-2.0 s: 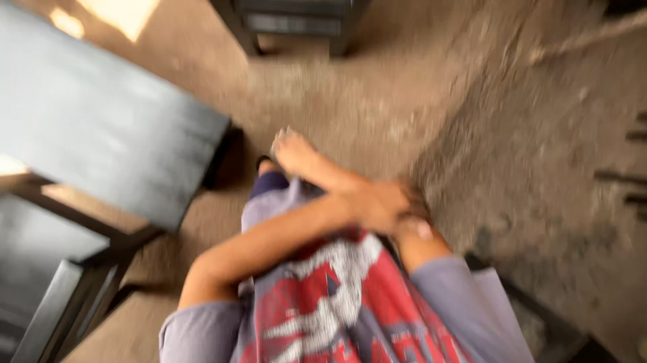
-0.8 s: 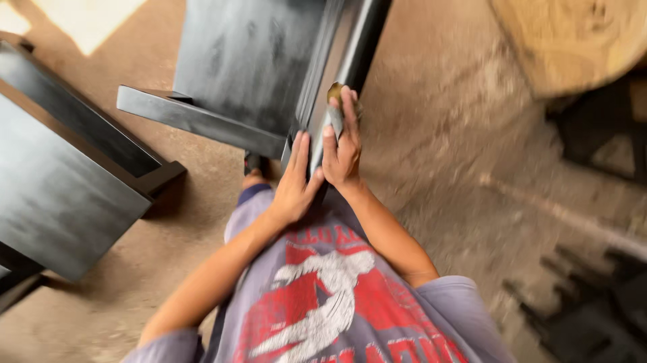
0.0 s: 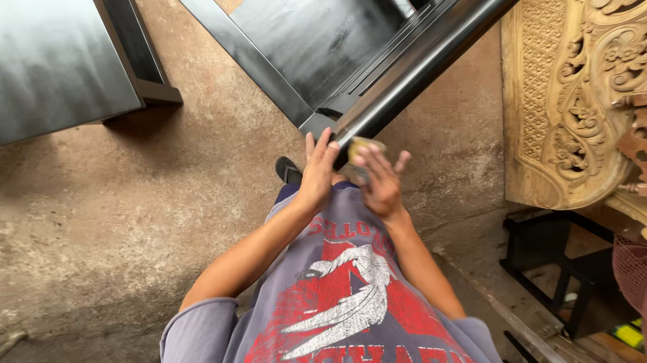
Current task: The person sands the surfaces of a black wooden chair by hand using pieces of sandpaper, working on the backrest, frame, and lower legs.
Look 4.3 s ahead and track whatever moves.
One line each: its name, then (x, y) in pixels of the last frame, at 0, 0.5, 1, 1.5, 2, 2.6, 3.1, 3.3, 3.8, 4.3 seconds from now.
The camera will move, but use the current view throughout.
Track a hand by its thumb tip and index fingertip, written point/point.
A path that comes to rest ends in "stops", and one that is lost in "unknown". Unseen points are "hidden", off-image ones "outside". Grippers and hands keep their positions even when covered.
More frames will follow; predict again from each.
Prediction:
rounded grey sandpaper piece with yellow back: (362, 152) (363, 144) (334, 186) (363, 211) (459, 260) (456, 234) (374, 280) (326, 295) (206, 334) (127, 358)
folded dark grey sandpaper piece: (359, 175) (388, 135) (360, 155) (338, 130) (334, 117) (341, 120) (356, 112) (359, 123) (154, 316) outside
left hand: (328, 141)/(324, 126) (316, 177)/(310, 155) (329, 201)/(322, 186) (364, 227)/(353, 216) (445, 257)/(441, 256) (447, 240)/(444, 241) (364, 287)/(360, 288) (323, 299)/(321, 294) (209, 342)/(211, 339) outside/(132, 358)
right hand: (362, 171)/(365, 150) (383, 142)/(387, 137) (357, 150)/(355, 153) (350, 122)/(336, 120) (338, 120)/(346, 109) (346, 126)/(342, 117) (356, 117)/(352, 107) (350, 124)/(348, 118) (155, 316)/(153, 312) outside

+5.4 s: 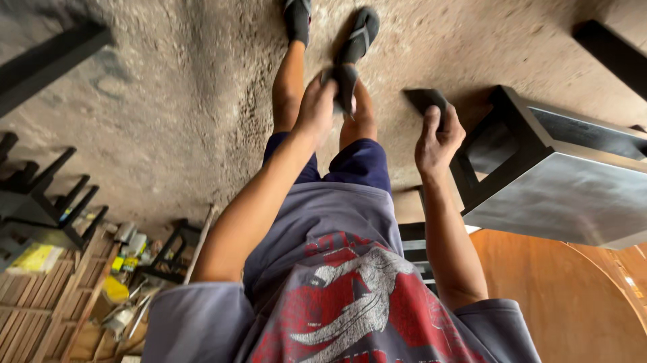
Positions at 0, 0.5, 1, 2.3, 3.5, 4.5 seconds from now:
rounded grey sandpaper piece with yellow back: (342, 87) (352, 74) (316, 47) (338, 80) (316, 118) (337, 188)
folded dark grey sandpaper piece: (427, 102) (358, 121) (335, 61) (337, 164) (333, 176) (328, 231)
left hand: (334, 84)/(345, 77) (376, 68)/(366, 66) (315, 25)/(322, 30) (335, 61)/(343, 65) (340, 113)/(349, 112) (352, 187)/(367, 177)
right hand: (431, 107)/(431, 96) (372, 84)/(364, 107) (335, 67)/(334, 58) (335, 144)/(337, 143) (341, 155)/(341, 144) (330, 218)/(330, 200)

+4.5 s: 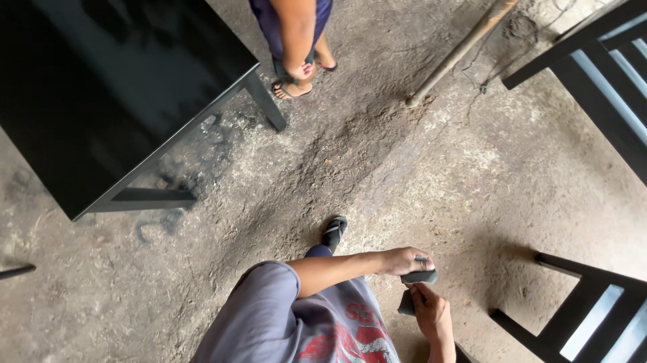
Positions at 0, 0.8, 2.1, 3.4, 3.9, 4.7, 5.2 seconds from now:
rounded grey sandpaper piece with yellow back: (420, 274) outside outside outside outside outside outside
folded dark grey sandpaper piece: (407, 302) outside outside hidden outside outside outside
left hand: (433, 268)/(433, 273) outside outside outside outside outside outside
right hand: (414, 288)/(412, 283) outside outside outside outside outside outside

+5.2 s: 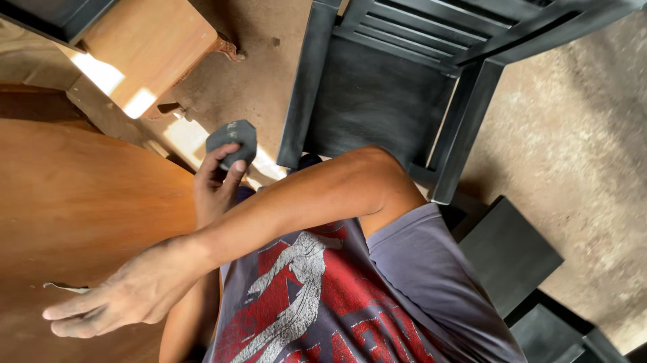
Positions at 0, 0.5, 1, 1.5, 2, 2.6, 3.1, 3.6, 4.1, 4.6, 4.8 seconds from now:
rounded grey sandpaper piece with yellow back: (233, 144) (173, 132) (131, 116) hidden hidden hidden outside outside outside outside outside
folded dark grey sandpaper piece: (67, 287) outside outside outside outside outside outside (289, 31) (300, 4) outside outside
left hand: (241, 164)/(236, 151) (170, 129)/(173, 121) (125, 104)/(135, 101) (136, 153)/(159, 121) (138, 127)/(156, 107) (189, 10)/(243, 18) outside outside outside outside outside
right hand: (122, 300)/(81, 304) outside outside outside outside outside outside (269, 24)/(272, 27) outside outside outside

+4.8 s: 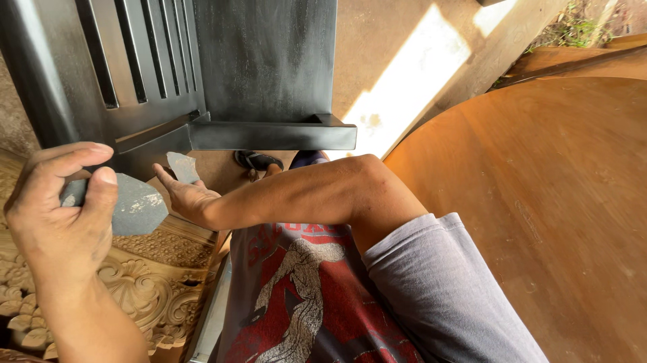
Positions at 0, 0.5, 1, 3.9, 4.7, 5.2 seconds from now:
rounded grey sandpaper piece with yellow back: (126, 205) outside (6, 22) (59, 153) (20, 29) outside
folded dark grey sandpaper piece: (183, 167) (134, 12) (132, 20) (499, 142) outside outside
left hand: (107, 165)/(97, 159) outside (41, 31)/outside (92, 160)/(33, 153) (57, 15)/outside outside
right hand: (194, 187)/(178, 182) (139, 34)/(123, 10) (124, 31)/outside (507, 141)/(501, 145) outside/(426, 3) outside

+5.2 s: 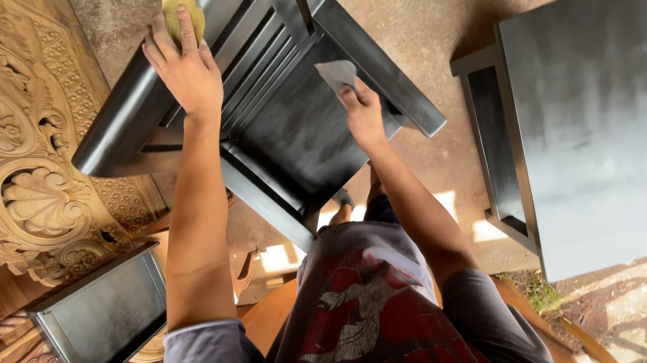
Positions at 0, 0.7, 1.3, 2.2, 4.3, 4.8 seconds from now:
rounded grey sandpaper piece with yellow back: (183, 20) outside outside outside hidden hidden
folded dark grey sandpaper piece: (338, 76) outside outside outside (377, 75) hidden
left hand: (201, 47)/(184, 5) outside outside outside unknown
right hand: (346, 85)/(338, 71) (284, 3)/outside (298, 1)/(297, 2) outside (381, 88)/(375, 67) (366, 77)/(364, 57)

